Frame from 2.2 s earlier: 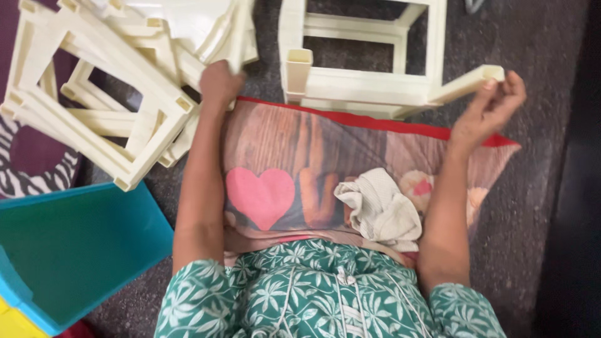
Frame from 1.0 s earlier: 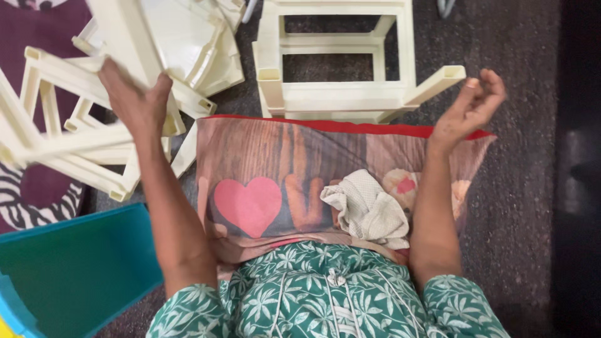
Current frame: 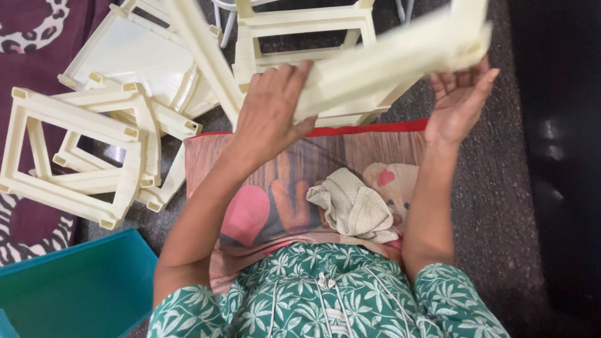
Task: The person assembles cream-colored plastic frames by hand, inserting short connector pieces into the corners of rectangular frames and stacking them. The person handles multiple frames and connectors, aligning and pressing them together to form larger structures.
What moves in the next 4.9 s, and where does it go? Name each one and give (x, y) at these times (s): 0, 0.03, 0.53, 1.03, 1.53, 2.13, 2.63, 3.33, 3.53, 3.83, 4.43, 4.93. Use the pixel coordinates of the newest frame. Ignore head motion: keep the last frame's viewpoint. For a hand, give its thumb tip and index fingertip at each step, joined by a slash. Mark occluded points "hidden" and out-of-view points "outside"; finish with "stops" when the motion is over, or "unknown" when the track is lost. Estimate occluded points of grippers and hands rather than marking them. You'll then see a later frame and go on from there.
cream rectangular plastic frame: (329, 33) (324, 28) (247, 51) (357, 41) (331, 15) (335, 26) (334, 29) (330, 39) (330, 42) (329, 48) (326, 54) (325, 47)
left hand: (313, 119)/(307, 58) (314, 113)/(303, 50) (355, 29)/outside outside (238, 27)/(214, 22) (247, 46)/(235, 31) (250, 61)/(218, 38) (250, 71)/(246, 49) (243, 70)/(243, 49) (241, 70)/(239, 45) (244, 75)/(241, 52) (239, 75)/(243, 58)
right hand: (480, 72)/(468, 44) (479, 72)/(464, 45) (309, 139)/(307, 102) (462, 34)/(440, 26) (453, 9)/(439, 2) (433, 38)/(437, 14) (438, 35)/(436, 14) (429, 41)/(426, 22) (434, 44)/(429, 24) (433, 48)/(429, 26) (429, 50)/(425, 25) (420, 54)/(418, 30)

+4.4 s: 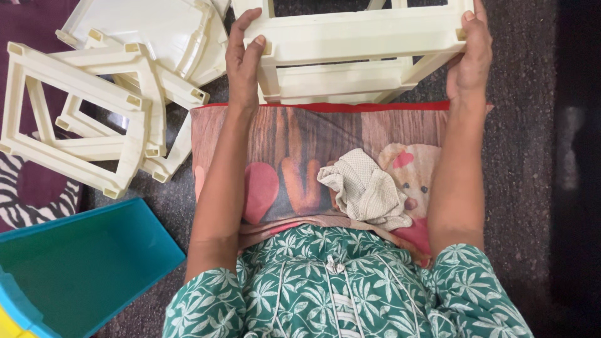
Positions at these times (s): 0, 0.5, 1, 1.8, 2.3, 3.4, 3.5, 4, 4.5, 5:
cream rectangular plastic frame: (357, 19) (352, 11) outside outside outside outside (366, 8) (344, 21) (362, 31) (362, 31)
left hand: (261, 41)/(259, 14) (255, 40)/(259, 21) (266, 15)/outside (312, 3)/outside (302, 1)/outside (291, 1)/outside outside (134, 121)/(89, 129) (195, 93)/(180, 80) (220, 51)/(206, 34)
right hand: (470, 19)/outside (459, 24)/outside outside outside outside (397, 64)/(430, 23) (396, 67)/(427, 21) (384, 71)/(413, 27) (335, 111)/(342, 101) (376, 86)/(377, 77)

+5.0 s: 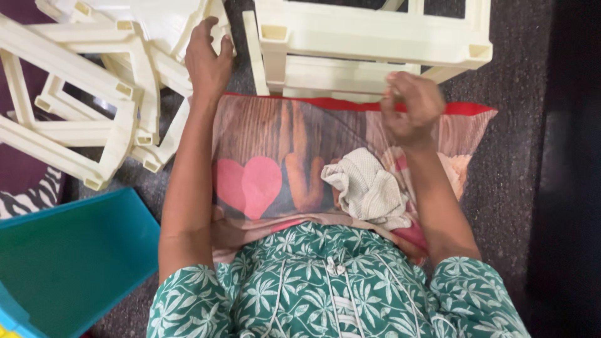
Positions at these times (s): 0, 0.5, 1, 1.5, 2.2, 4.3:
cream rectangular plastic frame: (374, 23) outside outside outside outside outside
cream plastic connector post: hidden hidden hidden outside outside (500, 28)
cream plastic connector post: hidden hidden hidden hidden outside (286, 18)
left hand: (227, 39)/(213, 21) outside outside outside (303, 10)/outside (299, 33)/outside
right hand: (387, 84)/(388, 76) (406, 20)/(417, 6) (414, 9)/(419, 5) (415, 25)/(423, 14) outside (523, 3)/(540, 23)

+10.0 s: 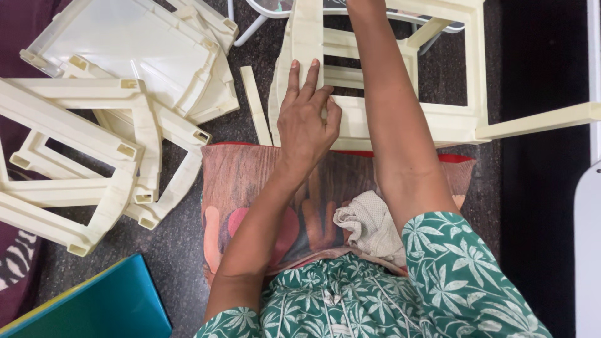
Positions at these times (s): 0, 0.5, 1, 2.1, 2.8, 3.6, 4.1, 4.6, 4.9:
cream plastic connector post: (255, 105) (255, 105) (255, 105) (202, 65) (115, 310) (273, 204) (277, 200) (288, 199) (312, 251)
cream plastic connector post: hidden hidden hidden hidden (325, 257) (363, 165) (337, 153) (336, 161) (345, 159)
left hand: (328, 101)/(330, 89) (333, 101)/(330, 88) (246, 101)/(240, 100) (229, 77)/(201, 76) (114, 260)/(139, 211) (279, 202)/(284, 199) (282, 200)/(288, 198) (298, 201)/(300, 196) (307, 251)/(294, 242)

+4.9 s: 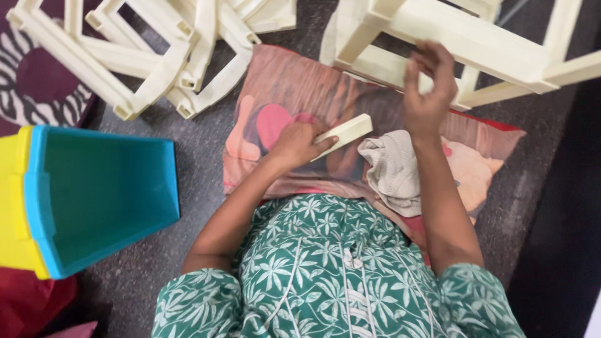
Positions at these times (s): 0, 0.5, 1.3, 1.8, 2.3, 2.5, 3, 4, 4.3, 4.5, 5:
cream rectangular plastic frame: (103, 36) (97, 34) outside outside (563, 8) outside outside outside outside outside outside
cream plastic connector post: (338, 138) (323, 143) stops
left hand: (334, 138)/(323, 134) (179, 78)/(155, 57) (246, 43)/(198, 10) (484, 166)/(474, 65) (321, 12)/outside outside (387, 62)/(351, 12) outside outside outside outside
right hand: (411, 62)/(429, 41) (426, 112)/(434, 100) (368, 150)/(376, 130) (370, 140)/(401, 115) outside outside (416, 130)/(415, 90) unknown

